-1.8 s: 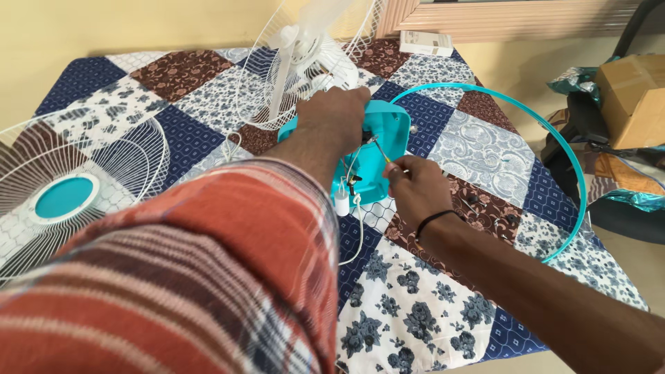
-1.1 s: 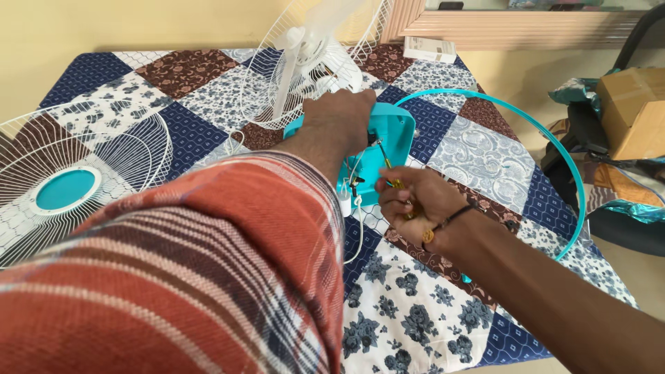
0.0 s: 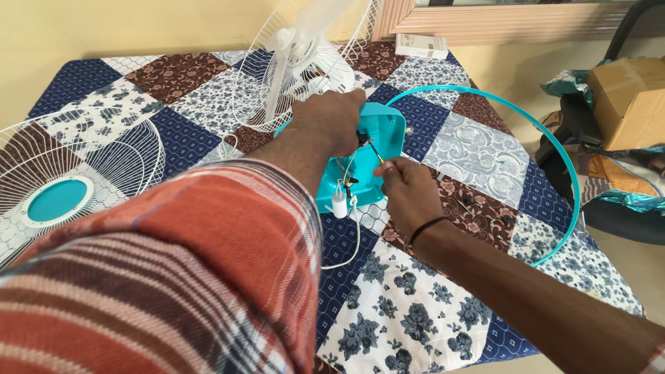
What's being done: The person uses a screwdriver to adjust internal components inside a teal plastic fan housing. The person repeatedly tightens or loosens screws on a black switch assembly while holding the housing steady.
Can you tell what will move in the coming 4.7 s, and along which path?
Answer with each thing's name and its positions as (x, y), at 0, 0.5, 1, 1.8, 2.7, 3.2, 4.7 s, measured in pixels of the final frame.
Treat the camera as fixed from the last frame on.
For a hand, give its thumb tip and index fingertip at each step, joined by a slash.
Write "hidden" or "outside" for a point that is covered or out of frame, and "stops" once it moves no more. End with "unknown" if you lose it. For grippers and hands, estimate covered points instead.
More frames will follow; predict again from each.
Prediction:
yellow-handled screwdriver: (382, 163) (386, 165) (412, 176) (406, 169) (396, 169) stops
left hand: (342, 147)/(354, 110) (340, 156)/(354, 101) (334, 150)/(255, 102) (334, 150)/(302, 155) (347, 135)/(337, 141) (349, 136)/(341, 145) (355, 126)/(337, 132)
right hand: (387, 163)/(377, 176) (396, 160)/(378, 163) (414, 192)/(411, 170) (409, 182)/(407, 174) (397, 180)/(392, 174) (397, 179)/(389, 166) (394, 175)/(393, 156)

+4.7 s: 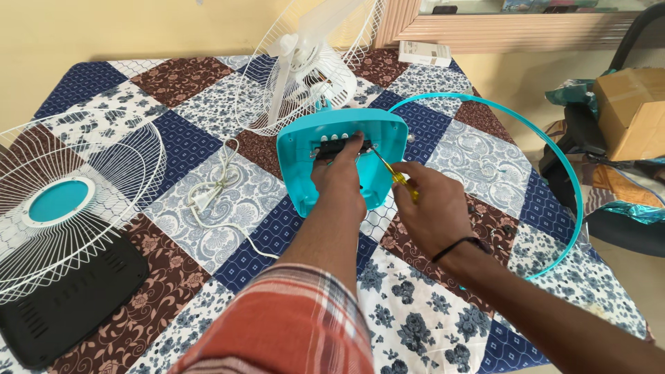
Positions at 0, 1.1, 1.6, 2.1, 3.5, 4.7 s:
table fan with teal base housing: (343, 160) (351, 164) stops
left hand: (358, 136)/(340, 141) (360, 167)/(353, 124) (360, 165)/(354, 128) (364, 169)/(359, 121) (369, 168)/(362, 119) (369, 163)/(359, 120)
right hand: (396, 186)/(395, 166) (396, 187)/(394, 170) (393, 189)/(378, 186) (386, 178)/(390, 189) (391, 178)/(402, 187) (398, 174)/(378, 171)

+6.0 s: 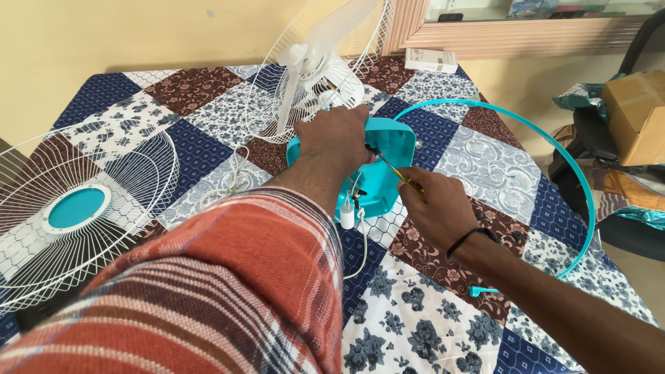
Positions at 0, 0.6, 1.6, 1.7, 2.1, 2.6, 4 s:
yellow-handled screwdriver: (404, 179) (404, 178) (391, 167) (391, 167) (395, 174) (388, 164) (428, 193)
left hand: (373, 163)/(357, 126) (372, 164)/(358, 125) (373, 163)/(360, 124) (373, 163)/(360, 124) (372, 163)/(361, 123) (371, 163)/(360, 123) (328, 209)/(275, 217)
right hand: (401, 187)/(400, 177) (401, 185)/(399, 176) (396, 185)/(389, 159) (398, 184)/(391, 163) (395, 185)/(392, 165) (398, 184)/(389, 161) (428, 202)/(422, 191)

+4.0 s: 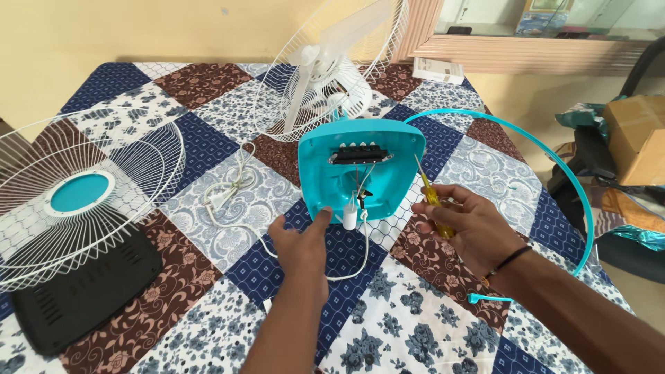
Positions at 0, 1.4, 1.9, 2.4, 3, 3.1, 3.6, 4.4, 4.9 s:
yellow-handled screwdriver: (431, 196) (412, 188) (412, 186) (414, 176) (392, 162) (393, 162) (396, 175) (415, 180) (413, 179)
left hand: (331, 208)/(278, 215) (306, 168)/(305, 169) (306, 179)/(284, 159) (364, 168)/(360, 117) (350, 151)/(358, 115) (352, 150)/(360, 116) (352, 153)/(363, 113) (354, 156)/(363, 112) (355, 160)/(365, 113)
right hand: (431, 204)/(425, 194) (415, 204)/(406, 190) (417, 200)/(405, 188) (416, 185)/(414, 168) (413, 194)/(408, 172) (413, 191)/(412, 175) (402, 176)/(386, 178) (416, 191)/(410, 178) (409, 187)/(405, 171)

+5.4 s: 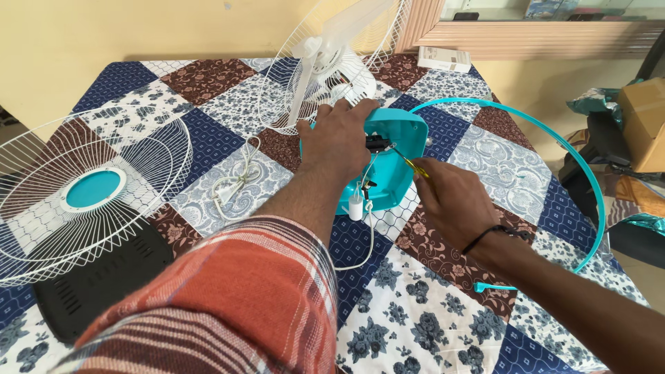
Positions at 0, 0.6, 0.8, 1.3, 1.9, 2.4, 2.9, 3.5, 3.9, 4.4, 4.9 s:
yellow-handled screwdriver: (418, 169) (408, 164) (406, 164) (408, 161) (415, 165) (419, 173) (426, 179) (426, 185) (421, 183) (397, 186) (389, 187)
table fan with teal base housing: (367, 162) (363, 157) (363, 158) (364, 155) (370, 156) (372, 162) (376, 166) (374, 169) (370, 170) (341, 174) (334, 176)
left hand: (365, 153)/(373, 105) (354, 142)/(369, 103) (351, 145)/(369, 104) (349, 143)/(370, 95) (361, 143)/(373, 106) (369, 146)/(374, 115) (371, 149)/(377, 117) (372, 145)/(376, 118) (380, 171)/(366, 123) (349, 172)/(337, 131) (341, 177)/(330, 132)
right hand: (417, 177)/(415, 166) (410, 173)/(406, 159) (408, 173)/(404, 160) (407, 166)/(404, 155) (412, 169)/(409, 157) (418, 178)/(414, 165) (425, 187)/(420, 172) (422, 191)/(419, 177) (418, 192)/(413, 177) (390, 191)/(385, 175) (382, 192)/(376, 178)

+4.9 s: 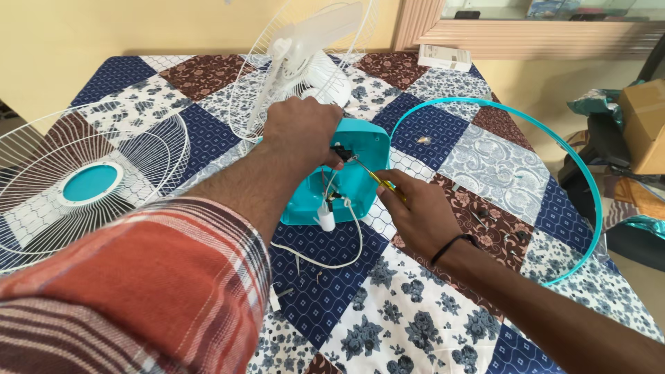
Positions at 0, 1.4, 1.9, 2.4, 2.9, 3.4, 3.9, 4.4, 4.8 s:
yellow-handled screwdriver: (386, 184) (367, 181) (364, 189) (385, 184) (382, 184) (378, 182) (364, 179) (361, 180) (391, 173)
left hand: (338, 174)/(327, 129) (343, 169)/(322, 126) (337, 171)/(328, 124) (342, 172)/(326, 126) (349, 169)/(327, 127) (349, 171)/(327, 127) (333, 173)/(325, 124) (332, 172)/(324, 124) (329, 170)/(323, 114)
right hand: (378, 189)/(373, 175) (368, 186)/(363, 180) (371, 179)/(350, 177) (387, 192)/(384, 191) (378, 190)/(376, 178) (376, 189)/(373, 179) (365, 184)/(364, 183) (370, 175)/(349, 171) (391, 181)/(386, 168)

